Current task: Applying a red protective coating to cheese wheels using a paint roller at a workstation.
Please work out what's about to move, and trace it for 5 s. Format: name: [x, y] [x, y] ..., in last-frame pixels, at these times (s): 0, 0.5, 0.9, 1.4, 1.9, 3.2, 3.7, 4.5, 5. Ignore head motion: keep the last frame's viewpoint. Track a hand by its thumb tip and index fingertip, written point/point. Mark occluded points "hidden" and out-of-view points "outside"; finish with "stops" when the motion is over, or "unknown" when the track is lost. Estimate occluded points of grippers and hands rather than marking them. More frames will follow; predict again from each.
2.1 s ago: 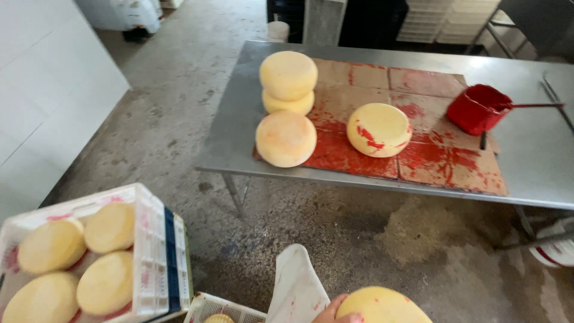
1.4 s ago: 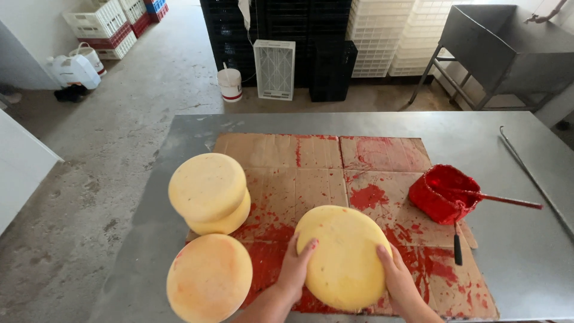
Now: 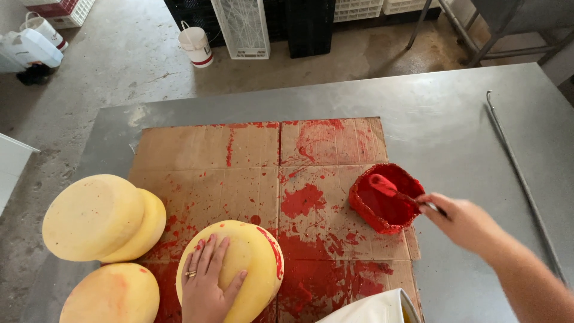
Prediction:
small red paint roller with black handle: [401, 195] [385, 195] [380, 195] [384, 194] [403, 186] [419, 196] [403, 199] [262, 263] [229, 271]
left hand: [242, 272]/[226, 240] [242, 273]/[226, 241] [241, 272]/[226, 241] [239, 272]/[225, 241] [239, 272]/[223, 243] [238, 274]/[224, 243] [238, 273]/[225, 243] [196, 321]/[170, 288] outside/[171, 297]
right hand: [422, 209]/[417, 205] [405, 188]/[397, 192] [400, 190]/[394, 197] [406, 191]/[400, 193] [435, 193]/[425, 190] [421, 229]/[421, 222] [411, 224]/[402, 217] [301, 282]/[290, 270] [254, 290]/[251, 274]

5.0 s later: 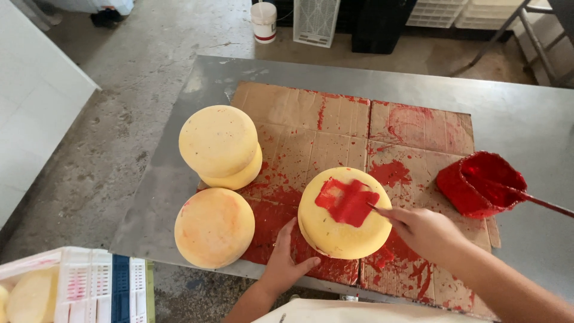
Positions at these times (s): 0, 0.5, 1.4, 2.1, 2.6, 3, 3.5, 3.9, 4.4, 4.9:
small red paint roller with black handle: [359, 205] [357, 192] [325, 203] [375, 236] [379, 194] [390, 197] [400, 218] [358, 169] [366, 168] [368, 166]
left hand: [318, 258]/[296, 218] [318, 254]/[300, 213] [319, 264]/[298, 212] [320, 269]/[299, 213] [322, 263]/[299, 212] [323, 260]/[301, 211] [334, 252]/[308, 184] [349, 265]/[301, 220] [343, 257]/[306, 192] [368, 255]/[310, 222]
right hand: [391, 222]/[380, 211] [391, 209]/[382, 201] [375, 245]/[345, 210] [426, 269]/[398, 238] [426, 222]/[397, 192] [434, 222]/[412, 198] [434, 239]/[424, 225] [390, 185]/[383, 178] [399, 187]/[392, 183] [403, 185]/[395, 167]

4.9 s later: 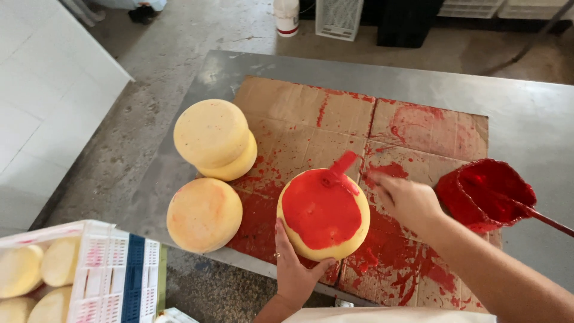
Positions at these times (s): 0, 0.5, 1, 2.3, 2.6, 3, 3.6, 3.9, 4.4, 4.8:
small red paint roller with black handle: [347, 169] [356, 178] [370, 188] [307, 198] [328, 203] [344, 218] [372, 232] [335, 171] [355, 221] [363, 204]
left hand: [334, 259]/[279, 220] [328, 257]/[276, 220] [329, 260]/[278, 220] [330, 262]/[277, 231] [332, 261]/[278, 232] [332, 263]/[275, 232] [308, 257]/[266, 214] [300, 252]/[275, 202] [296, 253]/[274, 200] [295, 252]/[274, 193]
right hand: [380, 191]/[376, 171] [384, 188]/[393, 208] [393, 205]/[409, 230] [380, 213]/[337, 201] [391, 218]/[356, 211] [410, 234]/[376, 226] [415, 251]/[406, 245] [378, 208]/[362, 189] [424, 249]/[389, 227] [381, 234]/[387, 245]

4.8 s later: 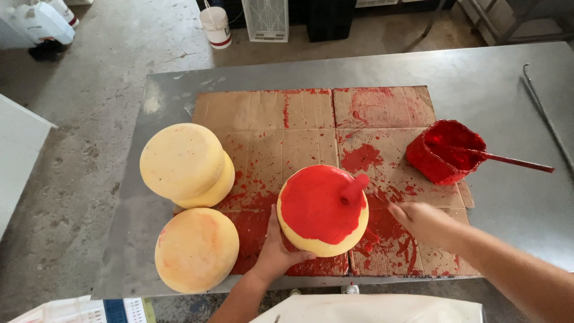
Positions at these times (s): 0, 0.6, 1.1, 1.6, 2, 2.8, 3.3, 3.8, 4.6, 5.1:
small red paint roller with black handle: [361, 190] [375, 202] [384, 195] [328, 139] [376, 188] [338, 164] [349, 169] [365, 180] [356, 180] [357, 175]
left hand: [314, 256]/[273, 205] [317, 255]/[275, 205] [317, 256]/[274, 208] [340, 282]/[300, 240] [308, 255]/[283, 226] [263, 196]/[289, 191] [268, 235]/[292, 225] [261, 233]/[291, 232] [258, 227]/[293, 234] [274, 235]/[324, 252]
right hand: [387, 213]/[393, 221] [392, 231]/[392, 243] [384, 217]/[375, 235] [351, 152]/[358, 161] [395, 201]/[399, 212] [363, 177]/[374, 189] [371, 184]/[383, 201] [384, 200]/[389, 216] [373, 205]/[378, 216] [374, 198]/[377, 213]

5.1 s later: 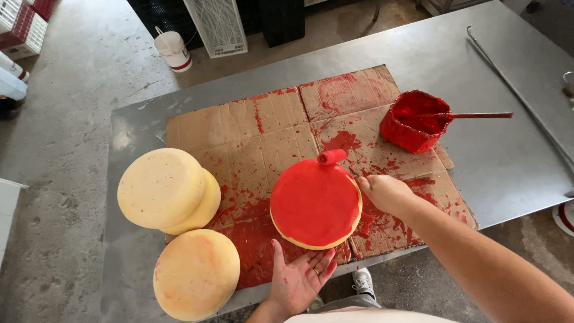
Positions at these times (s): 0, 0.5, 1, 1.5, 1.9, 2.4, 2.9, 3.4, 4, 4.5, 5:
small red paint roller with black handle: [338, 161] [346, 167] [371, 234] [378, 200] [321, 250] [334, 250] [328, 258] [350, 255] [373, 216] [302, 200] [392, 217]
left hand: [270, 239]/[323, 244] [272, 243]/[321, 246] [274, 242]/[319, 247] [263, 250]/[303, 252] [247, 262]/[282, 260] [245, 268]/[279, 263] [243, 275]/[276, 268] [246, 274]/[277, 269] [251, 271]/[278, 266] [259, 265]/[285, 262] [263, 257]/[286, 254]
right hand: [359, 180]/[366, 193] [365, 188]/[369, 197] [395, 261]/[408, 277] [410, 218]/[406, 215] [357, 257]/[355, 253] [363, 264]/[365, 269] [350, 281]/[352, 291] [379, 275]/[377, 286] [424, 231]/[406, 218] [357, 231]/[329, 204] [433, 245]/[419, 236]

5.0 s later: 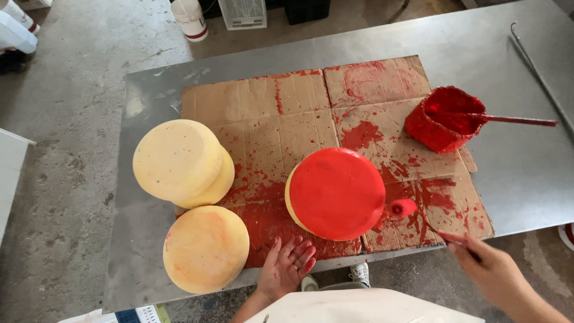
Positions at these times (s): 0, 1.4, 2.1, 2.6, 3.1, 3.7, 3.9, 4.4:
small red paint roller with black handle: [413, 214] [496, 158] [455, 115] [439, 110] [462, 107] [465, 104] [470, 99] [472, 89]
left hand: [277, 239]/[300, 239] [289, 236]/[317, 236] [277, 204]/[285, 197] unknown
right hand: [454, 247]/[439, 236] [513, 202]/[515, 194] [482, 109]/[480, 115] [453, 109]/[455, 111] [492, 97]/[494, 102] [502, 98]/[498, 101] [509, 97]/[504, 97] [518, 95]/[511, 93]

